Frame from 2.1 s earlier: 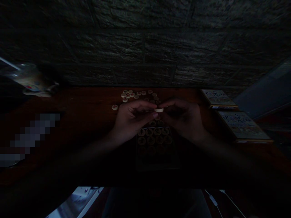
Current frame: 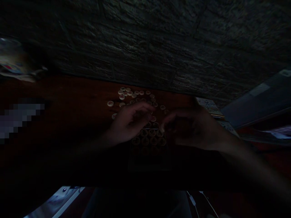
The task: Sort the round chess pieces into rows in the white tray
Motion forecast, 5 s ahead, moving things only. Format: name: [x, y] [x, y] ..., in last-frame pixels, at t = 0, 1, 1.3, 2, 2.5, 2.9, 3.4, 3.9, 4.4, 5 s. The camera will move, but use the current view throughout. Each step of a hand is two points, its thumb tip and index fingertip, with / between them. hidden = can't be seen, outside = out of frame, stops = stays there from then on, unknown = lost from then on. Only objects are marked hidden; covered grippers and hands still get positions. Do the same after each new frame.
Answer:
round wooden chess piece: [162, 129] hidden hidden [162, 152] stops
left hand: [153, 117]/[156, 111] [151, 118]/[156, 112] [151, 117]/[155, 113] [142, 103]/[146, 104] [141, 106]/[145, 108] stops
right hand: [169, 139]/[163, 130] [170, 159]/[159, 155] [170, 158]/[157, 154] [172, 110]/[170, 113] [174, 110]/[171, 111] [174, 111]/[171, 111] [174, 110]/[171, 111] [182, 104]/[178, 103] [174, 110]/[172, 106] [166, 114]/[165, 113]

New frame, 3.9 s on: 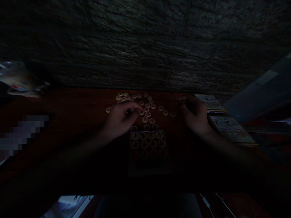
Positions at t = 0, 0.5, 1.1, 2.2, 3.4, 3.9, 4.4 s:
round wooden chess piece: [165, 113] [165, 113] [166, 113] [156, 121] [157, 123] [157, 121] [157, 123]
left hand: [139, 111]/[143, 112] [137, 109]/[141, 109] [139, 111]/[142, 111] [156, 125]/[158, 118] [157, 126]/[159, 120] [155, 124]/[159, 115] [158, 130]/[158, 121]
right hand: [179, 104]/[175, 102] [173, 110]/[170, 106] [165, 115]/[164, 114] [159, 124]/[158, 118] [156, 132]/[159, 122] [159, 125]/[159, 118] [157, 129]/[156, 121]

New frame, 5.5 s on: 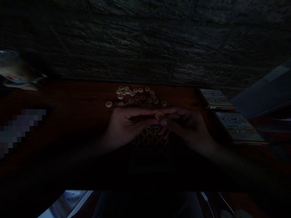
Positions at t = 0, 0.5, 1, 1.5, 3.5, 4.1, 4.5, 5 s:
left hand: [157, 122]/[160, 113] [157, 120]/[160, 112] [159, 125]/[163, 119] [162, 122]/[165, 114] [126, 187]/[136, 176] [126, 182]/[133, 164] [124, 184]/[130, 169] [143, 90]/[144, 92]
right hand: [161, 121]/[157, 114] [162, 122]/[159, 110] [161, 129]/[156, 117] [162, 129]/[159, 117] [144, 177]/[136, 169] [146, 189]/[135, 174] [149, 169]/[147, 170] [173, 105]/[169, 108]

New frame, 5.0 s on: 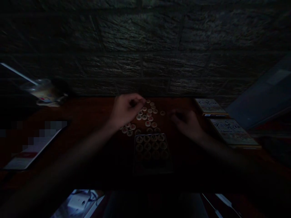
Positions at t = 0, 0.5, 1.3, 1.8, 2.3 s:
round wooden chess piece: [154, 125] [153, 125] [153, 113] [152, 123] [155, 116]
left hand: [143, 104]/[144, 105] [144, 114]/[146, 114] [151, 117]/[152, 112] [152, 120]/[154, 119] [154, 119]/[158, 113]
right hand: [170, 115]/[167, 117] [152, 125]/[152, 125] [151, 114]/[150, 112] [154, 121]/[153, 118] [154, 119]/[154, 117]

